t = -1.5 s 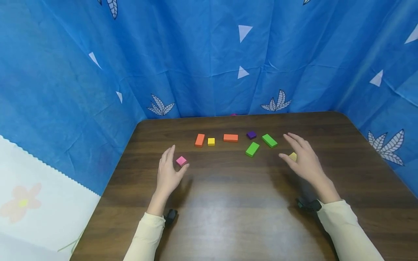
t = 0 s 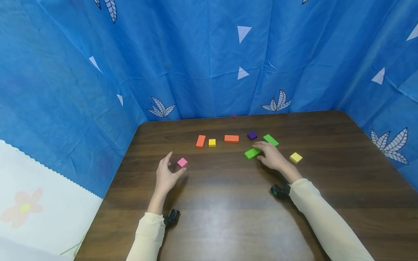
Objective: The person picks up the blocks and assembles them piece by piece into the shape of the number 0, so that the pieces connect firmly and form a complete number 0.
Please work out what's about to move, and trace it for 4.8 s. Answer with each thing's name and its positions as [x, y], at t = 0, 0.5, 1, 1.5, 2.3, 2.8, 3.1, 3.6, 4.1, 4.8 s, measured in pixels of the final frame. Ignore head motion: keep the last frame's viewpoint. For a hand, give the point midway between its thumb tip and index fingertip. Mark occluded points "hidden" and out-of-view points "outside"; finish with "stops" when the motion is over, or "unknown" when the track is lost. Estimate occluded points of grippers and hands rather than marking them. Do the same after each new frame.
pink square block: [182, 162] [182, 162] [182, 162] [184, 163] [200, 174] [208, 181] [210, 185] [213, 188] [217, 190] [218, 191]
green rectangular block: [253, 153] [251, 155] [252, 155] [253, 157] [243, 178] [238, 191] [236, 195] stops
left hand: [177, 161] [178, 164] [179, 165] [181, 166] [198, 178] [206, 186] [208, 189] [211, 192] [215, 195] [217, 197]
right hand: [256, 151] [257, 154] [257, 156] [258, 159] [250, 181] [244, 194] [242, 199] [240, 201] stops

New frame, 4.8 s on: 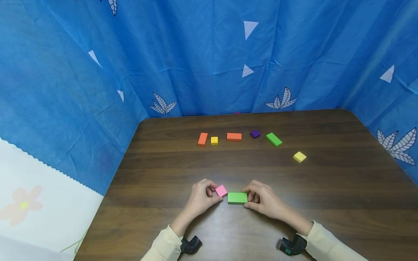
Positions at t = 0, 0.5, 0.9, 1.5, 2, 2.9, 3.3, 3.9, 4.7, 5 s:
pale yellow square block: [300, 157] [300, 157] [300, 157] [300, 157] [300, 157] [283, 165] [265, 177] [254, 190] [255, 193] [255, 194]
right hand: [243, 202] [244, 198] [281, 162] [306, 157] [305, 158] [286, 167] [267, 182] [255, 195] [256, 199] [256, 200]

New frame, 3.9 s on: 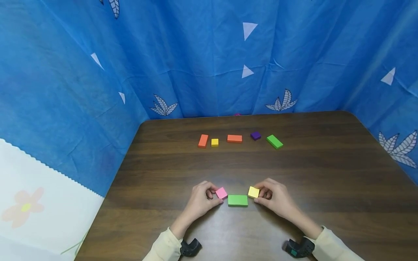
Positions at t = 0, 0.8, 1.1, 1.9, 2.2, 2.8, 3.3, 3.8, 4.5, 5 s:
right hand: [255, 197] [256, 201] [256, 202] [255, 203] [254, 203] [255, 202] [259, 192] [284, 156] [279, 143] [275, 145]

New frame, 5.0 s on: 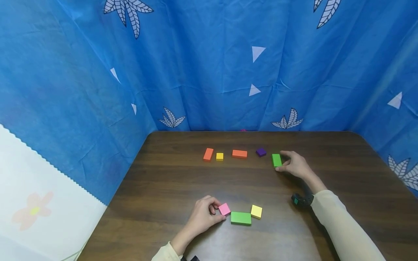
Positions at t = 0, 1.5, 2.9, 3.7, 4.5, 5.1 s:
green rectangular block: [277, 161] [259, 189] [256, 195] stops
right hand: [280, 161] [263, 191] [259, 195] [259, 195] [260, 201] [258, 203]

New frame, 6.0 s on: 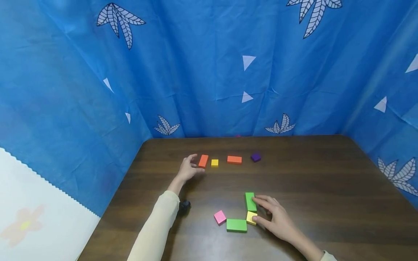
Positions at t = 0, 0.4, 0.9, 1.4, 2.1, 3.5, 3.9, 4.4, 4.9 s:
orange rectangular block: [203, 161] [204, 162] [204, 161] [203, 164] [213, 185] [217, 199] stops
left hand: [200, 163] [202, 162] [201, 162] [200, 164] [211, 187] [216, 203] [216, 203] [214, 199] [215, 206]

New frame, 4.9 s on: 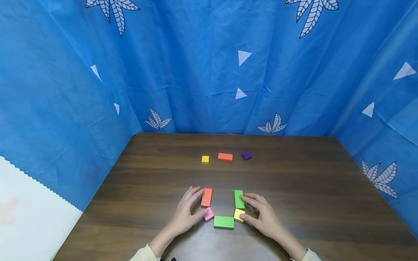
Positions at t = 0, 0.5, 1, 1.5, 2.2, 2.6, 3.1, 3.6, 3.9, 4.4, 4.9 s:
purple square block: [246, 155] [246, 155] [246, 155] [246, 155] [246, 155] [247, 155] [247, 155] [248, 156] [248, 158] [242, 170] [239, 180]
right hand: [240, 208] [240, 209] [240, 208] [247, 199] [255, 151] [250, 155] [249, 156] [250, 156] [251, 159] [244, 172] [241, 182]

